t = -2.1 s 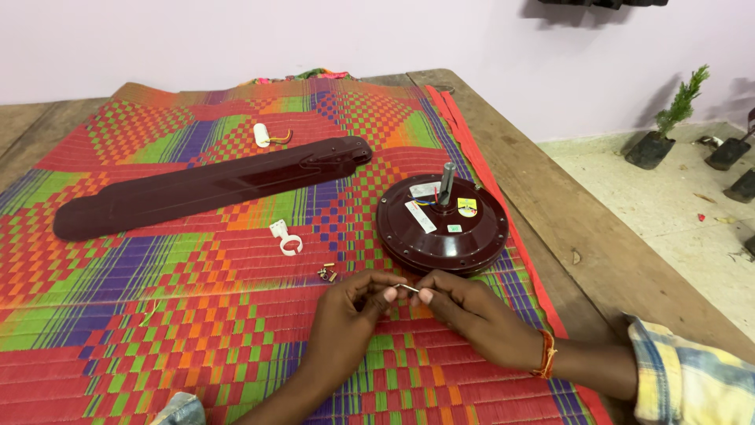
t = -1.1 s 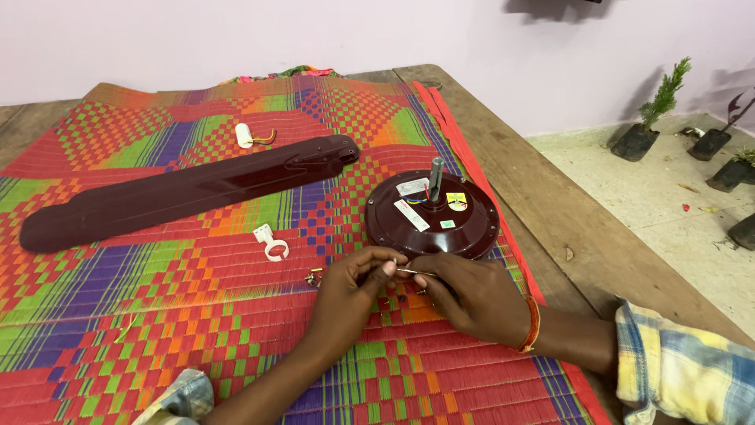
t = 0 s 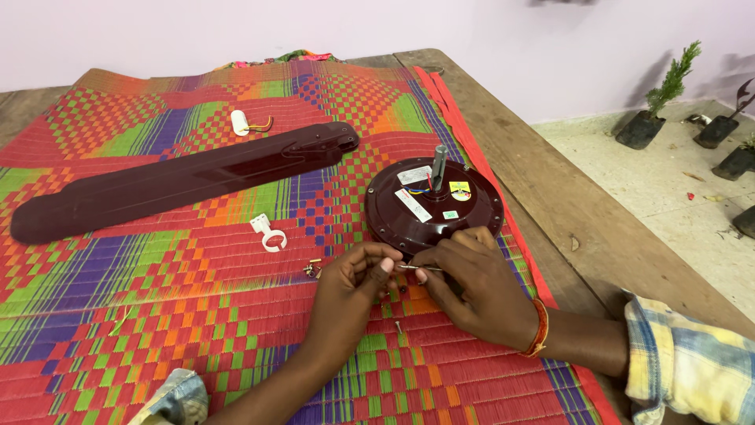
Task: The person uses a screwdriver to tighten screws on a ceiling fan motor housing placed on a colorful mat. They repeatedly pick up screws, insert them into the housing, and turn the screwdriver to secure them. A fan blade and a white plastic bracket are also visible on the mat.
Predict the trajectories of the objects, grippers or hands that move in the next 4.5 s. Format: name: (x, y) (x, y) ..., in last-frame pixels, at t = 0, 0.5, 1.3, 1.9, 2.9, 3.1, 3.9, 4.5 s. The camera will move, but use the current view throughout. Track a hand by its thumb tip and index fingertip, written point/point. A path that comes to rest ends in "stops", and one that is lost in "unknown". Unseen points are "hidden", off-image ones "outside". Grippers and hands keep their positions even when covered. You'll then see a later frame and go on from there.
small thin metal screwdriver: (413, 267) (420, 276) (416, 280) (414, 282) (413, 278) (413, 279) (411, 279) (408, 288)
left hand: (393, 262)/(401, 261) (410, 332)/(400, 320) (311, 255)/(314, 251) (336, 258)/(332, 251) (397, 288)/(393, 287) (397, 278)/(393, 279) (397, 286)/(402, 284) (397, 293)/(401, 287)
right hand: (420, 278)/(420, 266) (432, 284)/(425, 271) (427, 286)/(423, 276) (426, 287)/(421, 280) (425, 286)/(418, 273) (425, 286)/(416, 275) (424, 286)/(417, 275) (416, 296)/(415, 289)

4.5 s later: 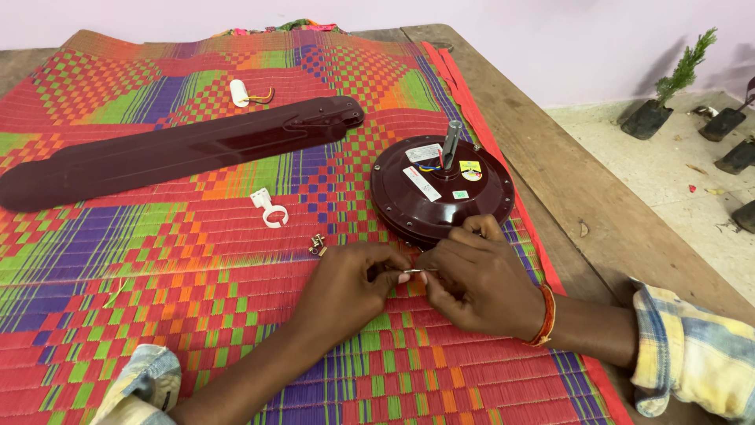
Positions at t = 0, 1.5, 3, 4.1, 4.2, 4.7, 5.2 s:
left hand: (405, 275)/(409, 269) (399, 268)/(406, 268) (393, 268)/(398, 265) (390, 261)/(402, 256) stops
right hand: (425, 279)/(425, 272) (427, 278)/(429, 270) (426, 280)/(414, 263) (424, 273)/(417, 257) stops

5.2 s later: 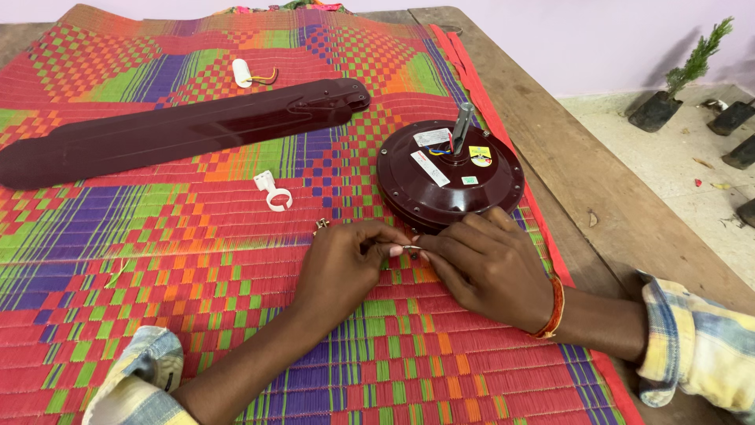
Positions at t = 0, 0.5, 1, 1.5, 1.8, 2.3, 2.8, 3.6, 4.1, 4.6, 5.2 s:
right hand: (427, 260)/(423, 244) (430, 260)/(420, 242) (426, 261)/(420, 243) (434, 261)/(423, 247) (433, 261)/(424, 252) (432, 261)/(427, 252) (431, 267)/(431, 258) (433, 266)/(428, 256) (434, 264)/(433, 257) stops

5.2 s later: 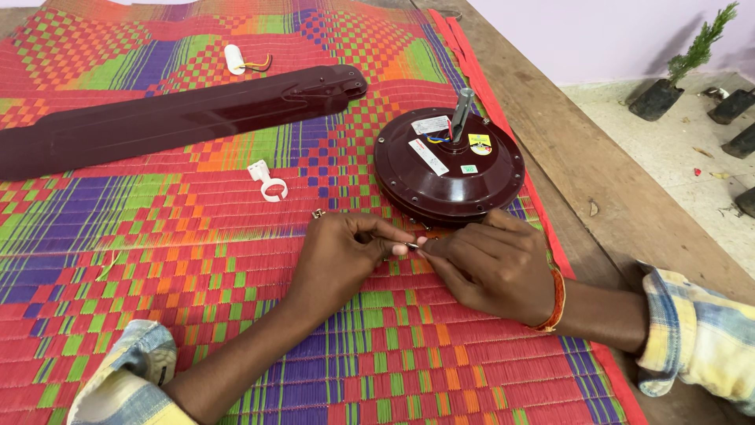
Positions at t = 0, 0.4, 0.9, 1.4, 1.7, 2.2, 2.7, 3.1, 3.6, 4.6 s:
small thin metal screwdriver: (413, 246) (415, 241) (415, 239) (422, 232) (421, 234) (418, 238) (419, 232) (419, 233) (418, 233) (409, 244)
right hand: (430, 255)/(434, 252) (427, 255)/(436, 249) (424, 251)/(430, 241) (434, 244)/(433, 234) (430, 245)/(430, 236) (427, 248)/(426, 237) (429, 243)/(428, 232) (429, 245)/(428, 233) (429, 246)/(428, 234) (440, 263)/(420, 235)

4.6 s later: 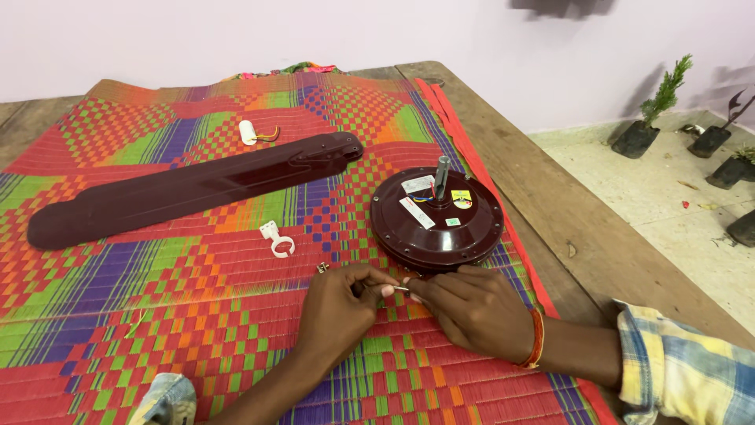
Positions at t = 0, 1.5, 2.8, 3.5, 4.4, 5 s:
left hand: (389, 289)/(396, 288) (388, 286)/(400, 279) (335, 268)/(336, 265) (380, 310)/(384, 307) (389, 274)/(395, 274) (393, 275)/(406, 276)
right hand: (433, 305)/(411, 279) (418, 298)/(419, 286) (413, 309)/(420, 297) (415, 308)/(425, 298) (415, 306)/(420, 294) (415, 303)/(418, 287)

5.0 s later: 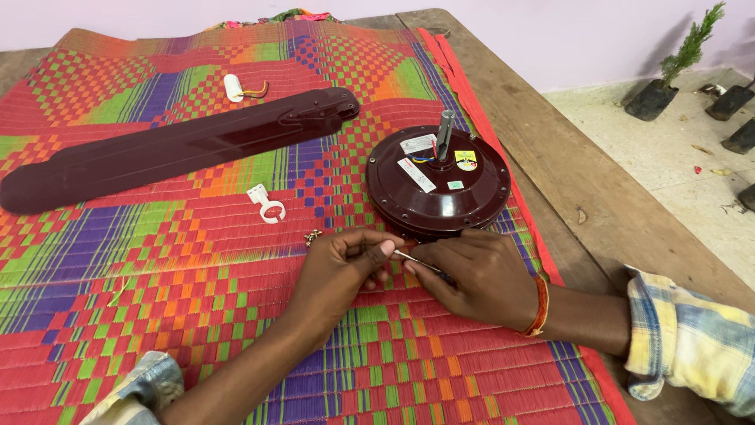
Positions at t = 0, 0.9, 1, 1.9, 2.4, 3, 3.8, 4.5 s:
left hand: (390, 244)/(403, 245) (392, 249)/(396, 235) (391, 250)/(394, 233) (388, 259)/(392, 253) (387, 260)/(394, 250) (385, 262)/(395, 254) stops
right hand: (412, 273)/(416, 257) (413, 270)/(419, 258) (413, 269)/(420, 259) (410, 268)/(411, 253) (410, 271)/(411, 255) (428, 271)/(404, 251) (419, 282)/(413, 263) (426, 279)/(408, 257)

